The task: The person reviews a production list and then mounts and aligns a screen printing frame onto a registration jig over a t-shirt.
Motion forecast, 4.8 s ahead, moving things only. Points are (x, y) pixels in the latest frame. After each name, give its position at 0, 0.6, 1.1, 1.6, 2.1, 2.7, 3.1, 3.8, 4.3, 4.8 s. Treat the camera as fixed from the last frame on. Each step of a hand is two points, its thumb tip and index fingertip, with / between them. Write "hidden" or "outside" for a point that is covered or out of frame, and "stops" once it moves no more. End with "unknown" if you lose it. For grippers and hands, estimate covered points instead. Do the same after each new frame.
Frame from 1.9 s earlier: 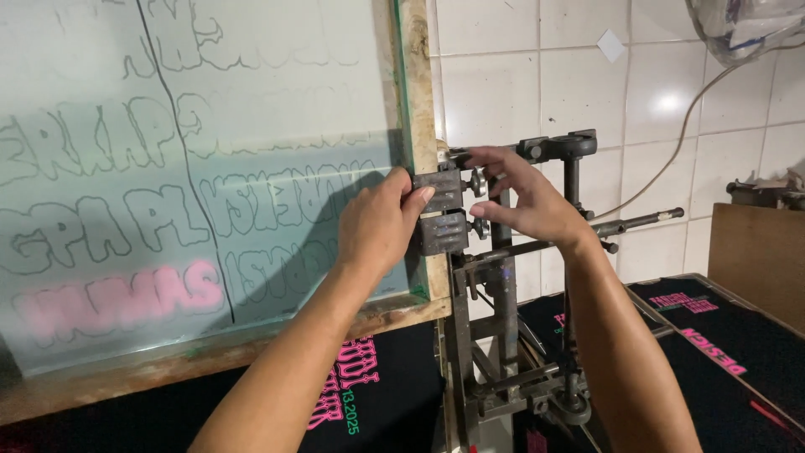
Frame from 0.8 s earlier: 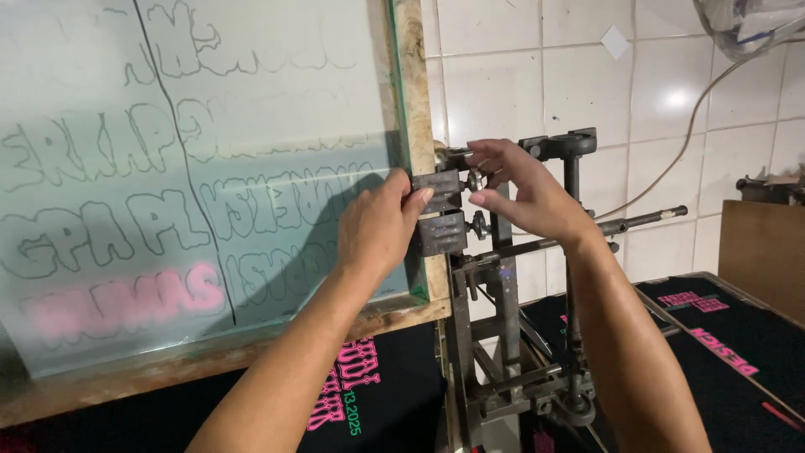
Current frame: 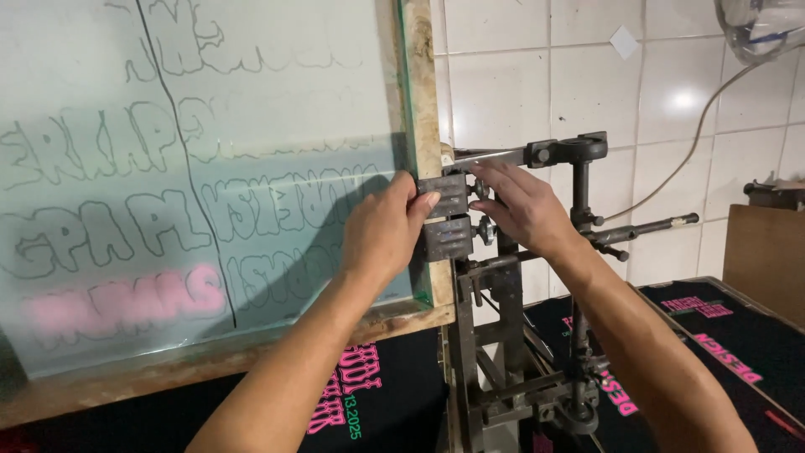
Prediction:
wooden screen printing frame: (191, 151) (190, 157) (191, 150) (190, 150) (192, 150) (188, 162) (190, 165) (191, 172) (198, 154) (201, 154)
left hand: (436, 199)/(418, 212) (438, 209)/(414, 213) (447, 213)/(416, 214) (452, 254)/(422, 255) (452, 257)/(424, 260) (451, 257)/(423, 265) (454, 258)/(424, 262) (157, 387)/(115, 382) (15, 375)/outside (19, 368)/outside
right hand: (468, 200)/(469, 167) (479, 201)/(478, 167) (475, 187)/(474, 174) (479, 238)/(492, 216) (480, 246)/(477, 218) (475, 237)/(477, 208) (477, 238)/(475, 214) (483, 219)/(474, 217) (480, 197)/(478, 231) (479, 201)/(481, 229)

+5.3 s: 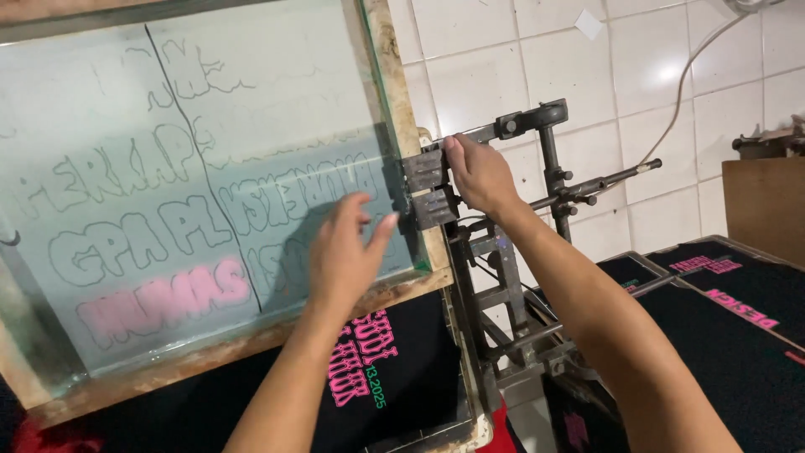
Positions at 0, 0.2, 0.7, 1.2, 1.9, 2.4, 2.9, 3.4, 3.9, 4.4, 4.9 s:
wooden screen printing frame: (208, 172) (208, 164) (205, 158) (206, 162) (205, 155) (205, 162) stops
left hand: (389, 220)/(364, 205) (433, 183)/(404, 195) (432, 185)/(404, 193) (430, 182)/(406, 196) (430, 183)/(405, 198) (439, 222)/(416, 240) (441, 226)/(416, 241) (437, 224)/(414, 240) (438, 226)/(412, 242) (443, 225)/(415, 237) (437, 223)/(413, 235)
right hand: (447, 143)/(446, 157) (446, 139)/(445, 156) (452, 143)/(453, 176) (452, 139)/(448, 155) (448, 140)/(456, 176) (461, 183)/(461, 175) (456, 183)/(466, 207) (465, 187)/(470, 215) (460, 185)/(463, 213) (457, 183)/(462, 202) (461, 189)/(465, 213)

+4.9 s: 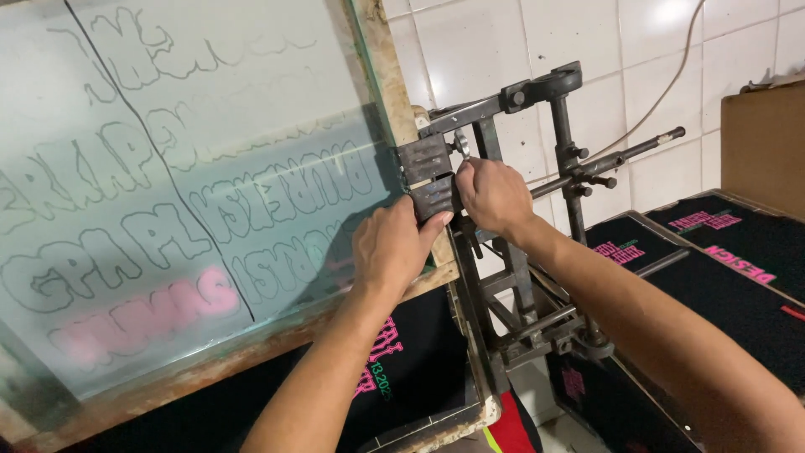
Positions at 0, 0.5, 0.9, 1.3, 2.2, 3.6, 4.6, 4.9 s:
left hand: (442, 215)/(416, 228) (449, 224)/(416, 236) (429, 166)/(401, 188) (428, 168)/(399, 187) (438, 224)/(417, 241) (407, 283)/(384, 267) (276, 354)/(258, 333) (273, 356)/(253, 335)
right hand: (465, 169)/(469, 194) (461, 164)/(466, 191) (451, 125)/(446, 129) (443, 115)/(460, 158) (465, 170)/(463, 168) (466, 167)/(463, 177) (468, 158)/(499, 195) (403, 151)/(442, 80)

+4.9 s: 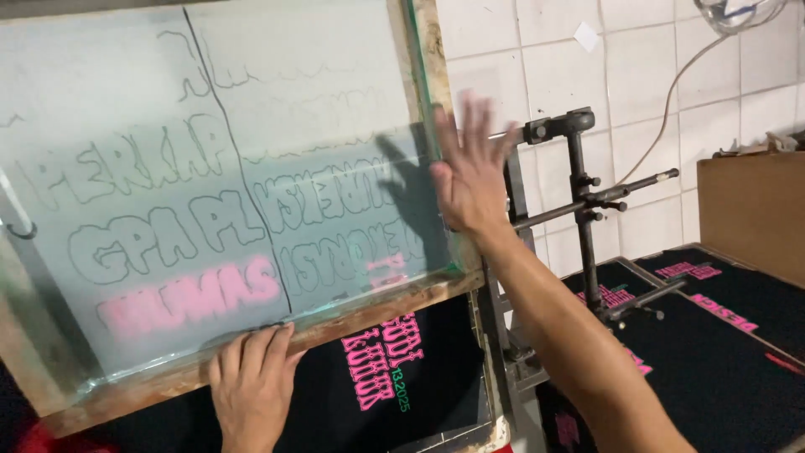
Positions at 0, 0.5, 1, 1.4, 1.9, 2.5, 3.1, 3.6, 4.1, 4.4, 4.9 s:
silver wrench on black cord: hidden hidden hidden hidden hidden hidden hidden hidden hidden (594, 363) (766, 366)
dark metal wrench on black cord: hidden hidden hidden hidden hidden hidden hidden hidden (573, 348) (649, 432) outside
left hand: (303, 352)/(287, 329) (298, 351)/(284, 328) (244, 402)/(170, 382) (243, 425)/(170, 388) outside/(127, 423) outside outside (590, 389)/(565, 367) (585, 337)/(573, 344) (652, 413)/(651, 430) outside
right hand: (459, 157)/(500, 101) (419, 100)/(424, 46) (448, 329)/(455, 289) (514, 426)/(523, 390) outside outside (741, 340)/(720, 333) (548, 313)/(548, 305) (563, 298)/(543, 274) (593, 282)/(587, 291) (788, 348)/(792, 347)

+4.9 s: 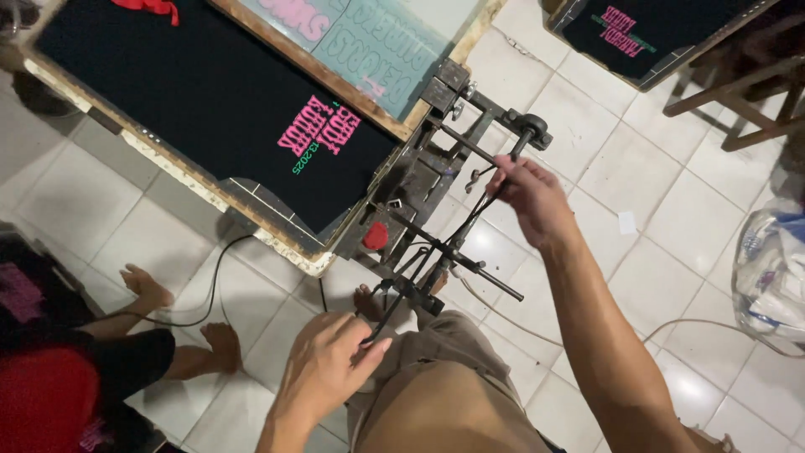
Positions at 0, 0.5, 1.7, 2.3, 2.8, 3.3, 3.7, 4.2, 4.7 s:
silver wrench on black cord: (484, 172) (607, 111) (487, 304) (445, 250) (450, 211) (422, 212) (407, 194) (413, 194) (402, 186)
dark metal wrench on black cord: (358, 346) (23, 451) (438, 319) (408, 280) (355, 239) (368, 247) (374, 230) (383, 229) (384, 223)
left hand: (384, 339)/(356, 350) (76, 403)/(52, 425) (458, 323)/(449, 307) (389, 268)/(423, 260) (364, 249)/(374, 243) (378, 265)/(372, 258) (391, 246)/(378, 237) (388, 226)/(389, 223) (389, 224)/(395, 222)
right hand: (500, 159)/(504, 166) (750, 67)/(715, 84) (512, 279)/(511, 284) (466, 281)/(459, 270) (456, 234)/(450, 234) (427, 221)/(416, 209) (417, 197)/(405, 197) (421, 197)/(408, 197) (410, 191)/(404, 199)

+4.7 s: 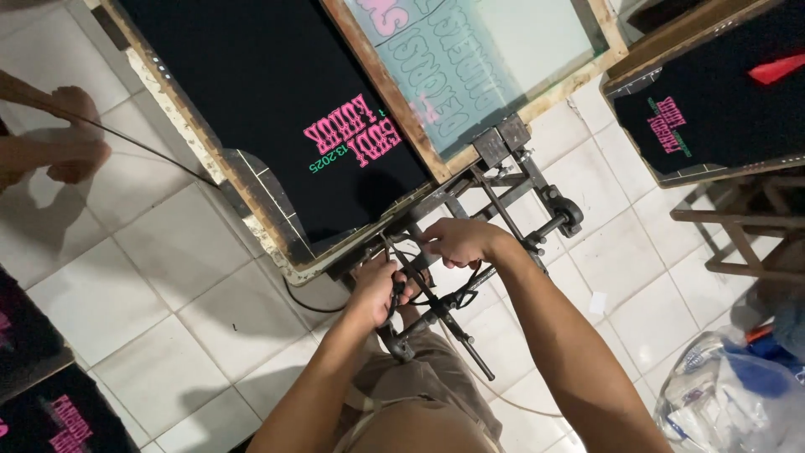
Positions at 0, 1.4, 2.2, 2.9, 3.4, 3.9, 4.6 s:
wooden screen printing frame: (465, 50) (465, 50) (465, 50) (465, 50) (465, 50) (465, 50) outside
silver wrench on black cord: (425, 237) (542, 229) (523, 177) (524, 181) (529, 185) (522, 198) (514, 197)
dark metal wrench on black cord: (389, 258) (373, 274) (464, 209) (477, 196) (471, 196) (472, 195) hidden
left hand: (393, 262)/(400, 260) (383, 310)/(375, 290) (471, 221)/(460, 206) (487, 200)/(486, 193) (480, 197)/(485, 193) (479, 196)/(482, 191) (468, 155)/(461, 172)
right hand: (431, 248)/(421, 248) (548, 266)/(543, 280) (537, 189)/(531, 195) (529, 192)/(527, 196) (536, 195)/(535, 200) (537, 209)/(539, 213) (532, 215)/(529, 211)

